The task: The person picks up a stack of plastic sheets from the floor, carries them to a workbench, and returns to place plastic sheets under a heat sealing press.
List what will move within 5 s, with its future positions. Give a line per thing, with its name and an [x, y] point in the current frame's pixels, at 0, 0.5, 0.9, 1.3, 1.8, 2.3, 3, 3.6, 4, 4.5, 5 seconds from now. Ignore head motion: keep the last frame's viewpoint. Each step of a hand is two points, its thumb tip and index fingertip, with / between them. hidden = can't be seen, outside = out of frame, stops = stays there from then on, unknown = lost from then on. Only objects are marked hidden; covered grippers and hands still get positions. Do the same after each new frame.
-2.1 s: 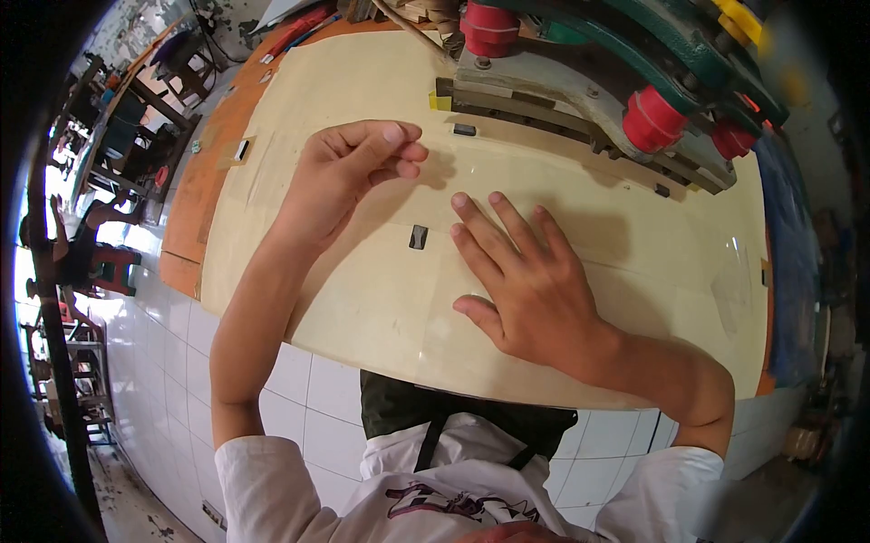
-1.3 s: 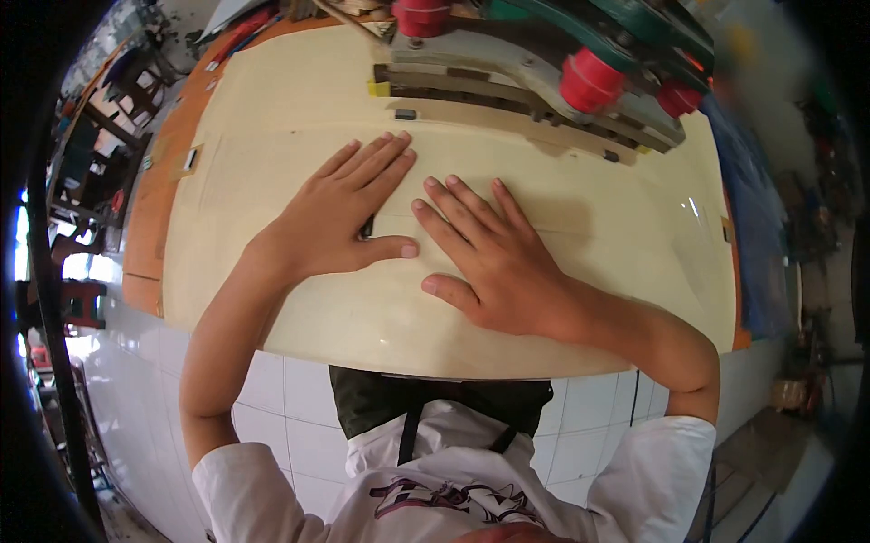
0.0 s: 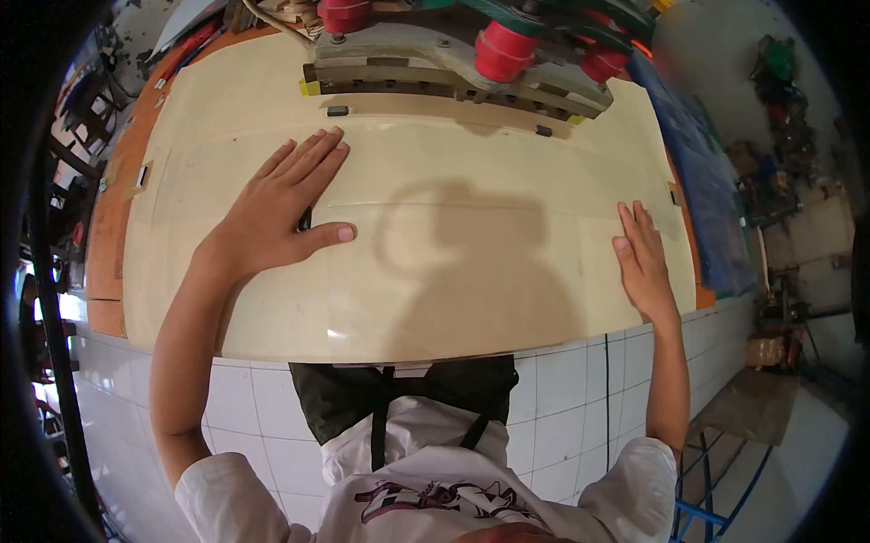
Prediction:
right hand: [619, 238]/[622, 206] [651, 196]/[670, 174] [579, 146]/[589, 121] [575, 130]/[579, 120] [572, 131]/[575, 125] [572, 130]/[572, 125] [571, 129]/[573, 120] [569, 126]/[568, 120] [569, 129]/[569, 123] [578, 130]/[576, 124] [566, 133]/[573, 136]

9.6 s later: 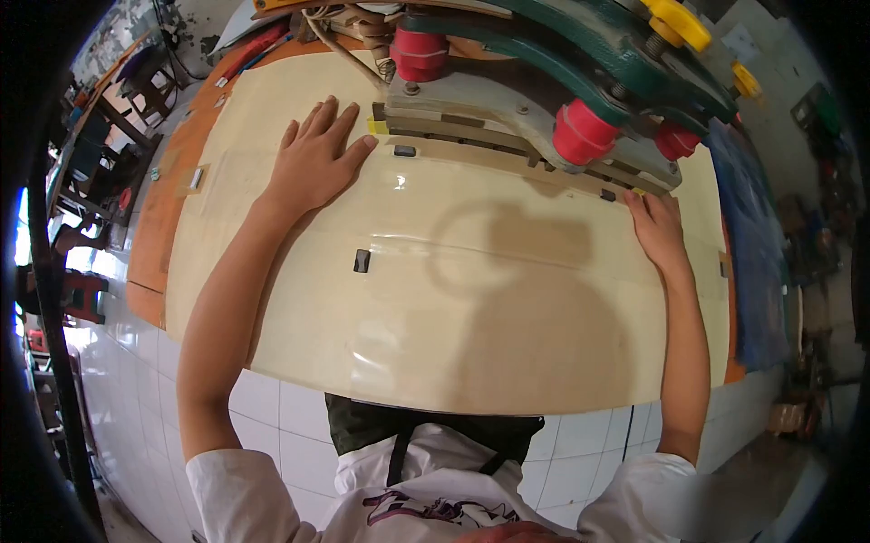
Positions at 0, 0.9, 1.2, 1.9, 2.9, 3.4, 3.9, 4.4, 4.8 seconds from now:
right hand: [630, 191]/[634, 190] [630, 193]/[638, 192] [630, 193]/[632, 188] [630, 189]/[632, 191] [634, 191]/[636, 185] [632, 193]/[638, 181] [633, 197]/[639, 178] [639, 199]/[643, 171] [641, 195]/[643, 167]

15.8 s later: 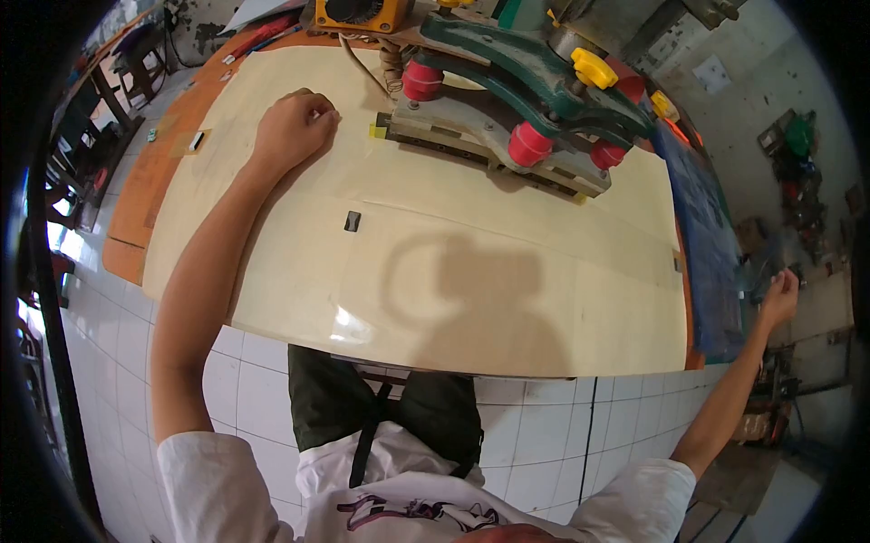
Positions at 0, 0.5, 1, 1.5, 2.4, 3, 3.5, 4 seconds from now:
clear plastic sheet: [761, 269] [680, 338] [481, 434] [451, 410] [439, 394] [623, 362] [714, 324] [629, 317]
left hand: [332, 114]/[326, 112] [337, 130]/[332, 125] stops
right hand: [782, 272]/[785, 269] [645, 389]/[638, 385] [563, 438]/[560, 449] [558, 431]/[551, 442] [550, 408]/[544, 409] [659, 397]/[659, 382] [737, 370]/[736, 354] [662, 347]/[657, 316]

